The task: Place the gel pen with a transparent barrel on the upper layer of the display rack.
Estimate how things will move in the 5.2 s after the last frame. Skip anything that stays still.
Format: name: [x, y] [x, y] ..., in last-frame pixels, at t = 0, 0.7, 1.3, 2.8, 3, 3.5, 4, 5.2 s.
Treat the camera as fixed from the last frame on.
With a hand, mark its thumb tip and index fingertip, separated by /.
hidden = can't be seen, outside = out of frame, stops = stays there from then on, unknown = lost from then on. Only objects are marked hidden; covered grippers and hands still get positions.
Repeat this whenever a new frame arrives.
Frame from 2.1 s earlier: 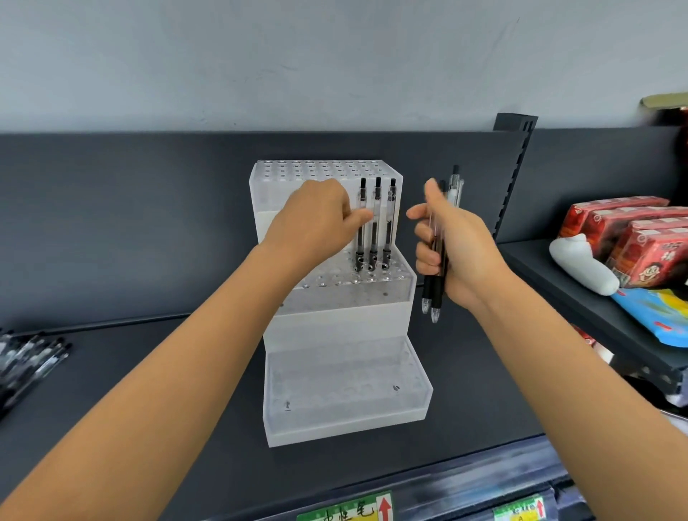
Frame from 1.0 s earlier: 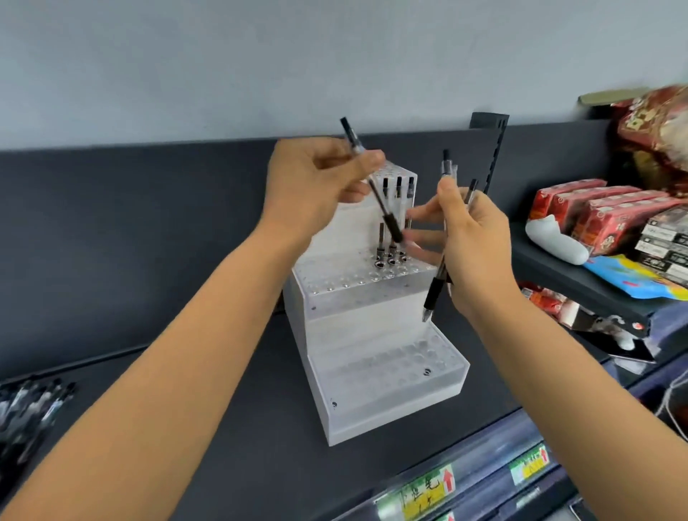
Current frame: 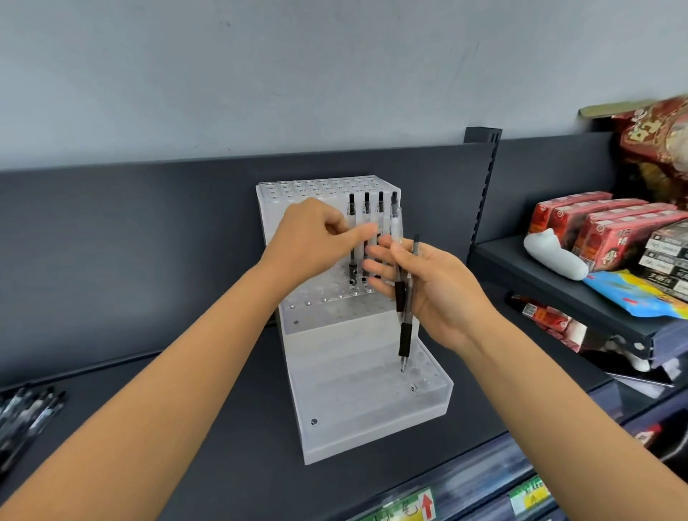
clear gel pen with black grip: [399, 263] [331, 228] [335, 239] stops
clear gel pen with black grip: [410, 304] [412, 300] [379, 263] [321, 241] stops
clear gel pen with black grip: hidden hidden hidden hidden hidden outside [38, 430] [388, 316]
left hand: [378, 225]/[344, 250] [335, 214]/[332, 210] [350, 228]/[314, 246] [231, 314]/[201, 289] [54, 453]/outside outside outside [269, 204]/[270, 180]
right hand: [389, 246]/[374, 241] [407, 231]/[381, 254] [379, 238]/[377, 229] [269, 352]/[271, 298] [123, 427]/[136, 382] outside [31, 413]/[31, 425] [359, 284]/[335, 280]

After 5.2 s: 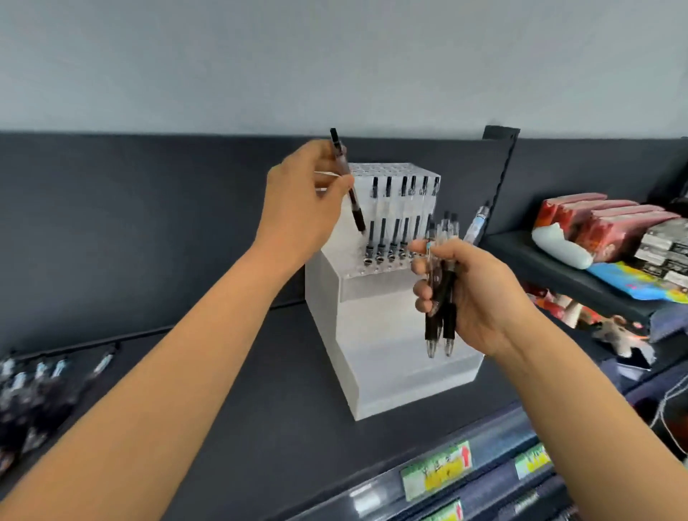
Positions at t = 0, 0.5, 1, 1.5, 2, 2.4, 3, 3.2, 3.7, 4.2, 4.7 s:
clear gel pen with black grip: [348, 183] [362, 197] [358, 220] [361, 221] [359, 220] stops
clear gel pen with black grip: hidden [425, 256] [412, 248] [402, 252] [378, 248] [377, 228] [347, 201] [352, 224] [340, 223] stops
clear gel pen with black grip: hidden [437, 250] [425, 242] [419, 251] [402, 245] [399, 225] [423, 246] [427, 250] [407, 262] [346, 207] [326, 224]
clear gel pen with black grip: hidden [452, 251] [437, 247] [428, 255] [410, 251] [406, 231] [432, 253] [435, 257] [419, 265] [413, 256] [419, 267]
clear gel pen with black grip: [451, 281] [457, 242] [446, 238] [440, 247] [423, 242] [421, 225] [446, 244] [448, 250] [433, 256] [427, 246] [429, 257]
left hand: [346, 177]/[348, 156] [365, 177]/[366, 174] [361, 200]/[360, 198] [359, 207]/[348, 213] [382, 217]/[381, 222] [391, 242]/[377, 224] [347, 209]/[346, 200] [347, 230]/[343, 232] [345, 225]/[344, 234] [346, 200]/[347, 203] [339, 221]/[332, 227]
right hand: [424, 253]/[402, 249] [422, 232]/[408, 218] [410, 228]/[398, 215] [402, 236]/[395, 224] [383, 228]/[372, 217] [383, 206]/[371, 198] [412, 229]/[396, 220] [415, 234]/[399, 225] [395, 253]/[373, 238] [391, 243]/[371, 230] [411, 231]/[395, 229]

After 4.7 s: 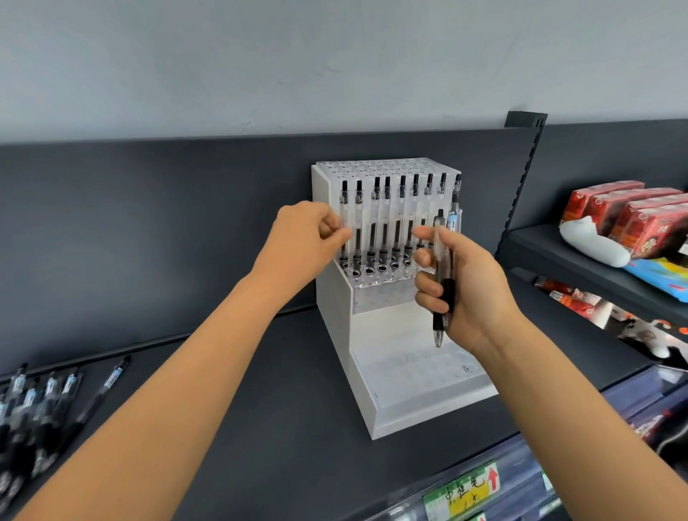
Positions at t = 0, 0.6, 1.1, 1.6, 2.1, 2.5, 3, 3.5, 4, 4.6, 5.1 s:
clear gel pen with black grip: [439, 279] [436, 271] [468, 220] [457, 205] [461, 215] stops
clear gel pen with black grip: [449, 265] [453, 263] [508, 234] [538, 261] [522, 262] [492, 239] [448, 207] [451, 218] [455, 222] hidden hidden
left hand: [349, 226]/[342, 232] [346, 232]/[327, 245] [477, 219]/[470, 218] [464, 204]/[452, 208] [469, 223]/[450, 240] [484, 245]/[480, 243] [442, 219]/[440, 218] [441, 230]/[433, 236] [253, 358]/[209, 344] [9, 399]/[9, 387] [20, 389]/[10, 370]
right hand: [429, 236]/[411, 234] [434, 233]/[417, 223] [493, 201]/[465, 193] [535, 214]/[499, 231] [519, 230]/[487, 228] [491, 214]/[470, 203] [459, 280]/[471, 240] [454, 301]/[468, 246] [299, 367]/[301, 315] [19, 400]/[84, 386] [60, 396]/[89, 393]

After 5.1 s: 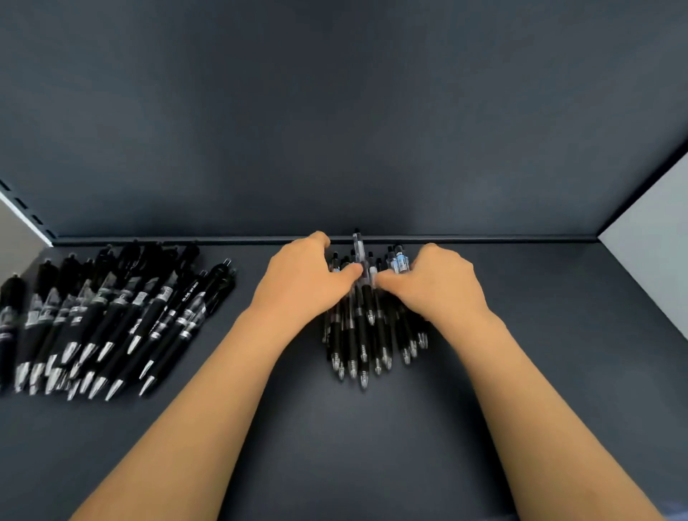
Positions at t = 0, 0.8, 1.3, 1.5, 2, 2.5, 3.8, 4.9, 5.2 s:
clear gel pen with black grip: hidden [417, 280] [526, 264] outside outside outside hidden hidden hidden
clear gel pen with black grip: [406, 298] [431, 277] [543, 275] outside outside outside outside outside outside
left hand: [360, 256]/[329, 234] [354, 236]/[328, 216] [560, 229]/[515, 237] outside outside outside outside outside outside
right hand: [385, 272]/[417, 277] [412, 241]/[409, 255] [513, 190]/[483, 227] outside outside outside outside outside outside

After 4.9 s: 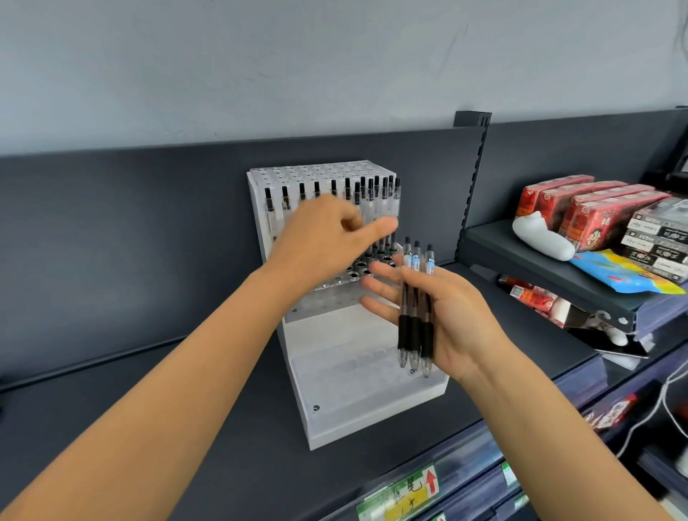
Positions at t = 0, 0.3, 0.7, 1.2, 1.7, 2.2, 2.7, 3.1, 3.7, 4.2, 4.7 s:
clear gel pen with black grip: [405, 303] [387, 300] [329, 207] [345, 216] [342, 228] [342, 228] [342, 228] hidden hidden hidden hidden
clear gel pen with black grip: [415, 307] [400, 305] [427, 292] [413, 305] [384, 287] [324, 199] [329, 234] [325, 232] hidden hidden hidden
clear gel pen with black grip: [428, 310] [416, 304] [438, 297] [425, 311] [407, 300] [403, 282] [387, 282] [367, 268] [305, 212] [314, 231] hidden
left hand: [397, 217]/[354, 251] [390, 252]/[381, 261] [335, 178]/[329, 179] [349, 194]/[341, 195] [366, 213]/[327, 240] [338, 216]/[331, 201] [335, 248]/[319, 255] [343, 252]/[331, 251] [314, 219]/[305, 215] [324, 249]/[302, 255] [5, 461]/outside
right hand: [395, 267]/[379, 255] [373, 266]/[355, 250] [414, 254]/[406, 239] [407, 263]/[388, 261] [382, 252]/[369, 248] [389, 227]/[359, 236] [381, 250]/[367, 253] [364, 246]/[372, 243] [333, 277]/[341, 257] [315, 336]/[330, 276] [45, 446]/[59, 385]

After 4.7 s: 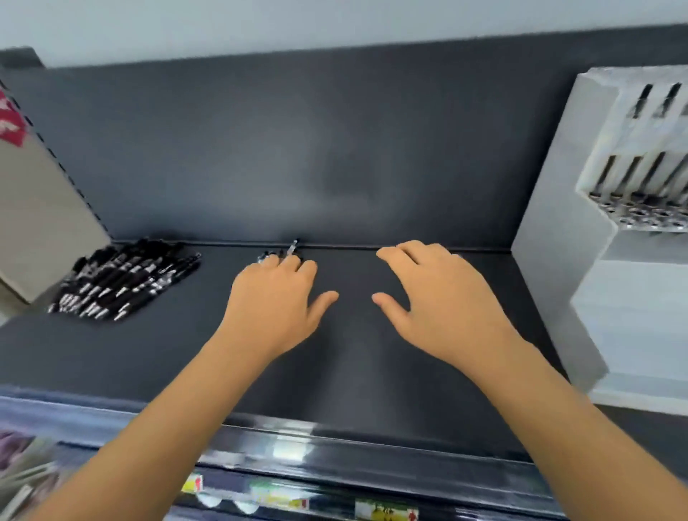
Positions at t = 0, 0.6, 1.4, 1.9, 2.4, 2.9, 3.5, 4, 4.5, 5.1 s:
clear gel pen with black grip: hidden hidden [376, 221] outside outside [684, 150] outside [681, 161] [670, 158] [655, 154]
clear gel pen with black grip: hidden hidden hidden outside outside outside outside outside outside [641, 94]
bunch of clear gel pens: hidden [279, 285] [377, 264] outside outside outside outside outside outside outside
left hand: [337, 291]/[303, 287] [260, 262]/[253, 262] [393, 174]/[390, 192] outside outside/[687, 103] outside outside outside outside [658, 92]/[652, 81]
right hand: [372, 291]/[378, 250] [269, 272]/[286, 274] [349, 213]/[352, 226] outside outside outside outside outside outside outside

